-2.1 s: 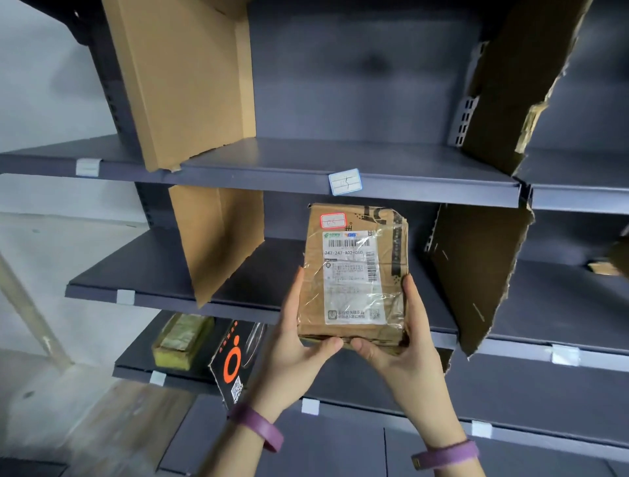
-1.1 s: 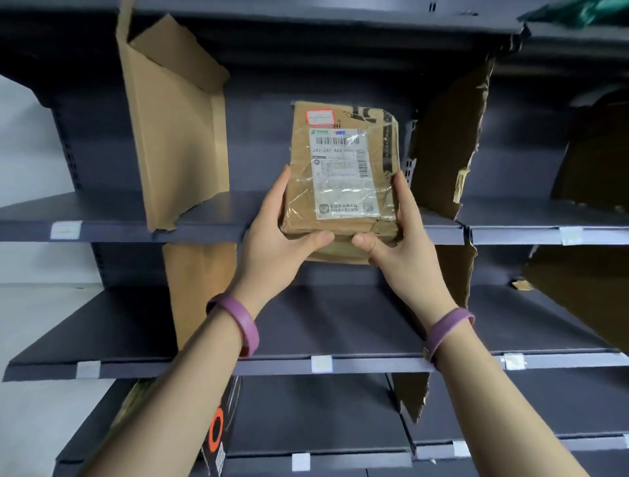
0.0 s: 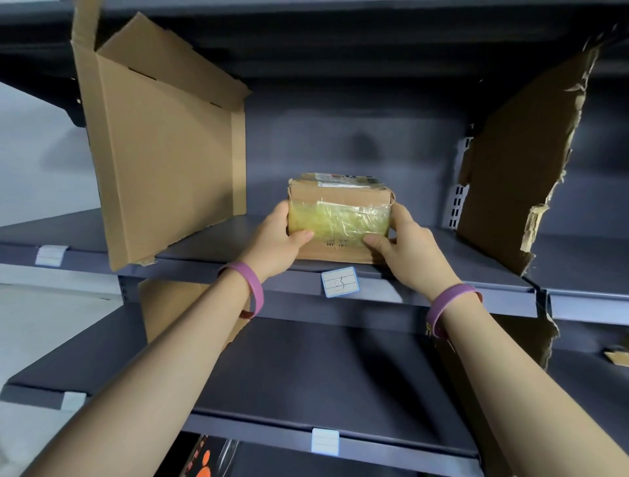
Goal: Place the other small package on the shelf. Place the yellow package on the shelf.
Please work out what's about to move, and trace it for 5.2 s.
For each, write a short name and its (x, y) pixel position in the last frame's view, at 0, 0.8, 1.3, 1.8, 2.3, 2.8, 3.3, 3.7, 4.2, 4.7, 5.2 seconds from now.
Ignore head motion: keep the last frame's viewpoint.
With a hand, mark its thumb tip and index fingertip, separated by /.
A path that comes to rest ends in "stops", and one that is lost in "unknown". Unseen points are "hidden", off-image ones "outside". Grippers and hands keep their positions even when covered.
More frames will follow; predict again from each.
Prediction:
left hand: (309, 230)/(307, 207) (336, 292)/(334, 268) (326, 289)/(334, 267) (336, 300)/(339, 260) outside unknown
right hand: (367, 237)/(380, 215) (347, 291)/(346, 276) (355, 286)/(353, 270) (367, 306)/(384, 268) outside unknown

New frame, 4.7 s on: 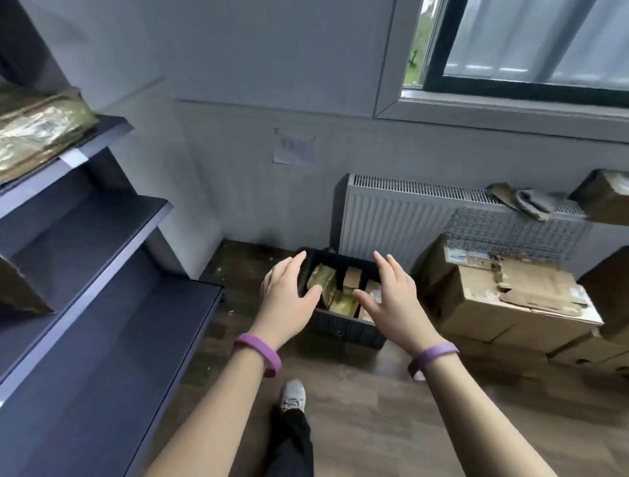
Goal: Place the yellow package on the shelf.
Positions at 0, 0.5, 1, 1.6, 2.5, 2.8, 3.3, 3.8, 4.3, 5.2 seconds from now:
yellow tape-wrapped package: (321, 278) (321, 278) (321, 278) (320, 276) (318, 184) (317, 157) (312, 156) (306, 142) (294, 131) (189, 234)
left hand: (316, 283)/(304, 249) (309, 188)/(304, 175) (313, 235)/(306, 231) (322, 285)/(307, 282) (304, 193)/(296, 184) (296, 166)/(288, 152) (282, 156)/(284, 142) (292, 137)/(264, 124) (284, 155)/(269, 116) (202, 270)/(149, 248)
right hand: (354, 288)/(376, 250) (331, 202)/(344, 185) (327, 232)/(330, 223) (326, 273)/(328, 265) (332, 192)/(335, 188) (329, 156)/(336, 168) (325, 152)/(332, 148) (319, 138)/(317, 136) (309, 140)/(311, 114) (216, 235)/(192, 197)

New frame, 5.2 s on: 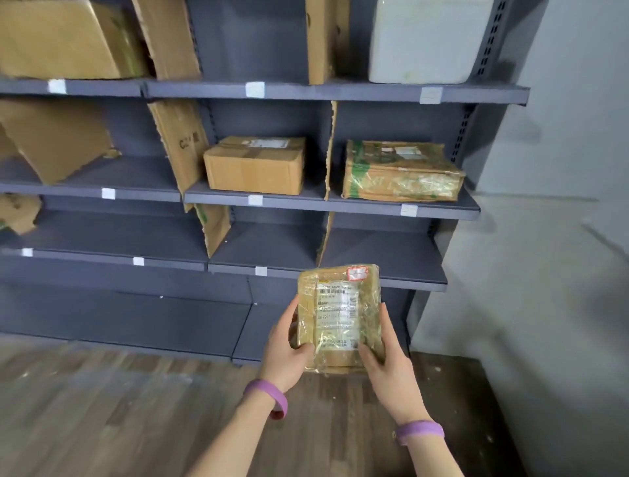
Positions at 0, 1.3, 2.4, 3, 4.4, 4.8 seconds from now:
yellow tape-wrapped package: (338, 318) (217, 278) (245, 238) (250, 235) (250, 235) hidden
left hand: (310, 345)/(304, 294) (197, 292)/(198, 262) (228, 246)/(234, 226) (227, 253)/(231, 238) (307, 327)/(324, 309) outside
right hand: (357, 343)/(378, 302) (230, 299)/(248, 271) (255, 247)/(265, 228) (257, 260)/(260, 242) (329, 356)/(368, 347) outside

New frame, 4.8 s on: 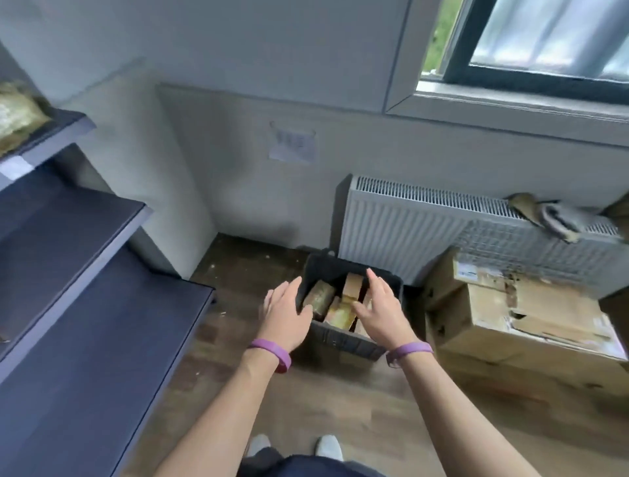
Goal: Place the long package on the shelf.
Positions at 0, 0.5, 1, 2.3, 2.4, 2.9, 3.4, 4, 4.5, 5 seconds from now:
long cardboard package: (362, 327) (362, 327) (362, 327) (381, 294) (384, 285) (372, 207) (340, 190) (287, 215) (256, 197) (196, 168)
left hand: (309, 301)/(298, 274) (369, 254)/(366, 235) (373, 250)/(373, 240) (376, 302)/(377, 282) (375, 292)/(369, 272) (368, 210)/(358, 210) (337, 204)/(328, 201) (253, 214)/(230, 198) (222, 217)/(208, 214) (189, 224)/(189, 233)
right hand: (354, 300)/(368, 268) (405, 270)/(420, 252) (397, 261)/(404, 253) (377, 312)/(391, 294) (377, 300)/(394, 281) (361, 221)/(388, 199) (350, 220)/(346, 177) (329, 227)/(275, 201) (291, 202)/(264, 168) (230, 216)/(216, 162)

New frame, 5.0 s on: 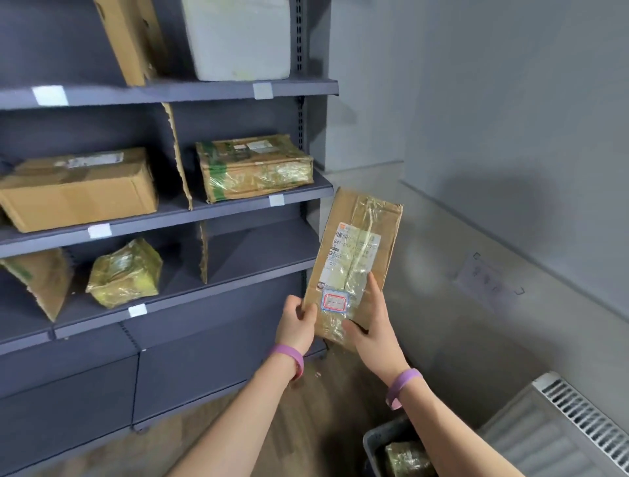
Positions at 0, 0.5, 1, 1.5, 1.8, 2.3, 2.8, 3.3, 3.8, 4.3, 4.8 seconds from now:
long cardboard package: (352, 266) (240, 263) (164, 291) outside outside outside outside outside hidden outside hidden
left hand: (313, 303)/(308, 309) (226, 304)/(216, 274) (166, 334)/(143, 309) outside outside outside outside outside unknown
right hand: (346, 319)/(366, 272) (240, 313)/(250, 269) (188, 338)/(186, 285) (10, 398)/outside outside outside outside outside unknown

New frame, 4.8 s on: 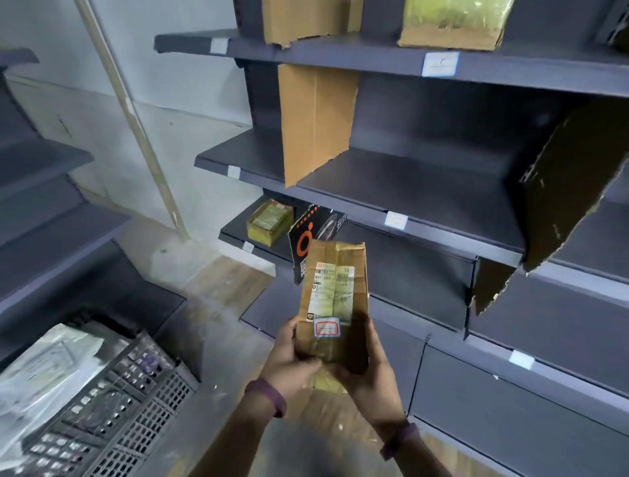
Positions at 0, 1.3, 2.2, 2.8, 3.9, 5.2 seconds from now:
long cardboard package: (333, 309) (191, 220) (155, 145) (222, 124) (235, 115) hidden
left hand: (315, 363)/(312, 319) (170, 249)/(170, 218) (130, 166)/(125, 131) (203, 115)/(205, 102) (217, 155)/(221, 127) (426, 405)/(469, 386)
right hand: (325, 362)/(358, 309) (171, 247)/(204, 214) (125, 168)/(161, 139) (209, 120)/(229, 103) (233, 167)/(243, 141) (432, 443)/(501, 460)

